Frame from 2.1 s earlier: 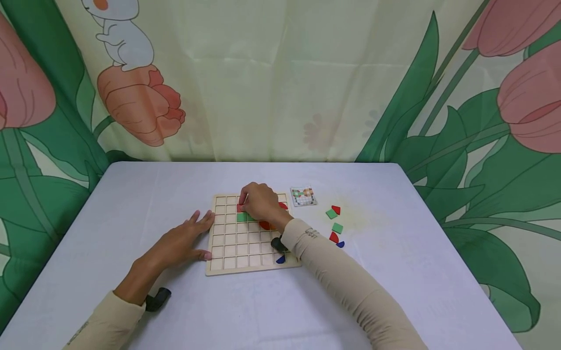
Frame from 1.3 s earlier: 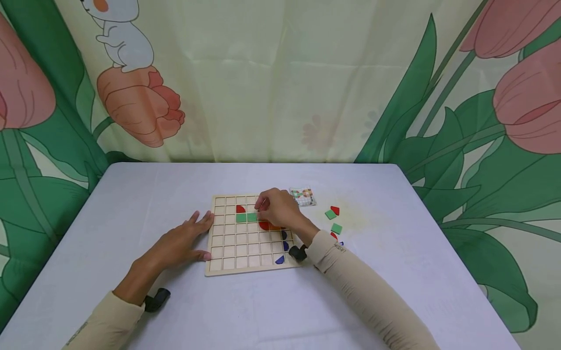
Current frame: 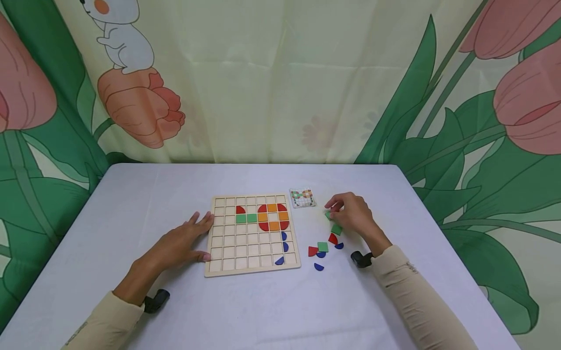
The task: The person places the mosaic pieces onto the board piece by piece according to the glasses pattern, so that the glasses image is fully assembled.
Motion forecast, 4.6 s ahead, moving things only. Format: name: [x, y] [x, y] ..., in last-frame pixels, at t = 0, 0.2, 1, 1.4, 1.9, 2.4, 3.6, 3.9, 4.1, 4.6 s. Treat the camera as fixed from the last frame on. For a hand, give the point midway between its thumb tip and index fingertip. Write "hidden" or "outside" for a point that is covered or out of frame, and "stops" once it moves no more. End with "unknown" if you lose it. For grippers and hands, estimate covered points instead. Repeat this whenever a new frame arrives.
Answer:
green square tile: [329, 215] [330, 215] [322, 218] [310, 222] [304, 226] [273, 215] [229, 210] stops
right hand: [331, 213] [332, 214] [325, 217] [314, 220] [308, 223] [278, 213] [233, 208] [233, 208] [235, 208] [244, 215]

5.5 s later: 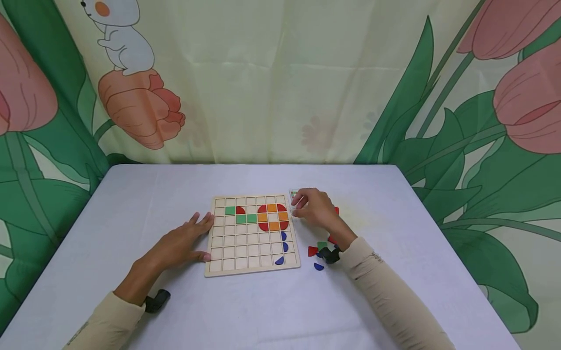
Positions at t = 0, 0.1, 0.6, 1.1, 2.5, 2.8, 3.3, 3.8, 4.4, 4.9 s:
red quarter-circle tile: [337, 210] [337, 210] [335, 209] [333, 209] [287, 207] [270, 208] [250, 209] [234, 210] [219, 211] [219, 211]
right hand: [295, 210] [301, 209] [330, 203] [335, 209] [287, 205] [274, 207] [254, 208] [238, 209] [223, 209] [223, 209]

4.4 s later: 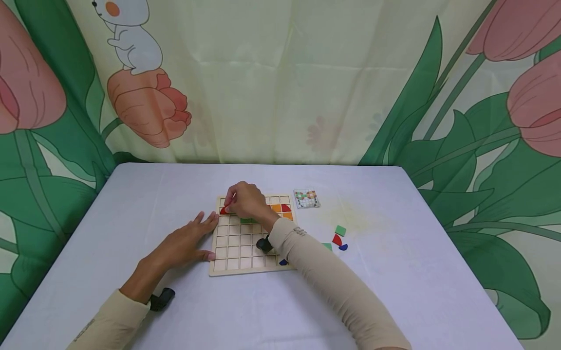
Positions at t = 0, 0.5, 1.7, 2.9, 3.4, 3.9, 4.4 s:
right hand: [228, 209] [228, 209] [254, 223] [307, 235] [325, 246] [329, 249] [325, 247]

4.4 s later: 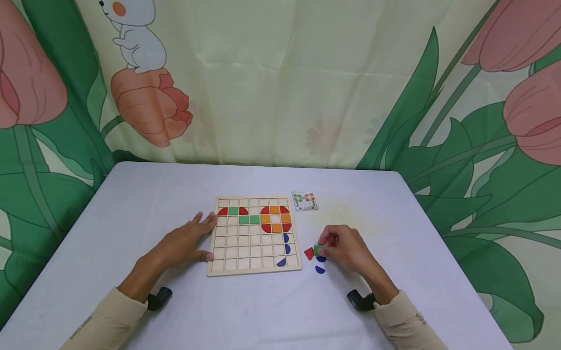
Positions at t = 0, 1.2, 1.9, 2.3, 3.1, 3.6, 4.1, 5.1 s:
green square tile: [318, 250] [271, 238] [244, 231] [233, 226] [221, 220] stops
right hand: [323, 250] [276, 240] [249, 232] [237, 227] [224, 220] [227, 219] [237, 221] [272, 227]

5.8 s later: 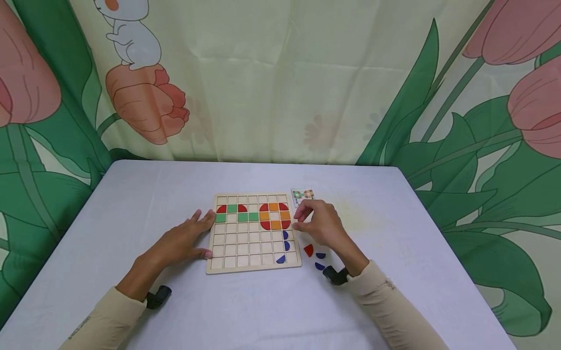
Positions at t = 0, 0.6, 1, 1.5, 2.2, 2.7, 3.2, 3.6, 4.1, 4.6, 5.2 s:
red quarter-circle tile: [334, 239] [334, 239] [334, 239] [333, 237] [328, 236] [315, 229] [297, 231] [283, 232] [265, 233] [249, 234] [231, 236]
right hand: [297, 223] [322, 223] [333, 230] [335, 237] [328, 239] [314, 228] [300, 231] [286, 233] [269, 234] [253, 235] [236, 237]

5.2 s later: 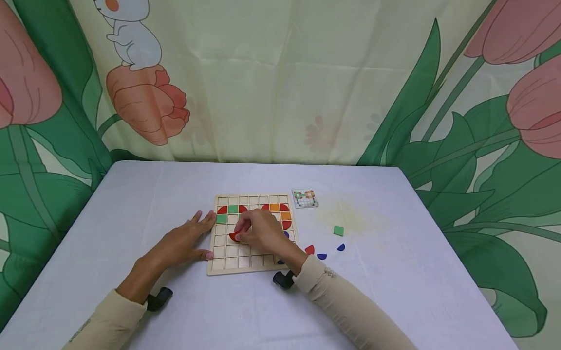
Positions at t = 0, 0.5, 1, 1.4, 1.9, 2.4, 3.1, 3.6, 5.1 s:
red quarter-circle tile: [233, 236] [223, 231] stops
right hand: [237, 237] [227, 231] [223, 226] [225, 227] [233, 227] [246, 230] [279, 229] [305, 223] [341, 230]

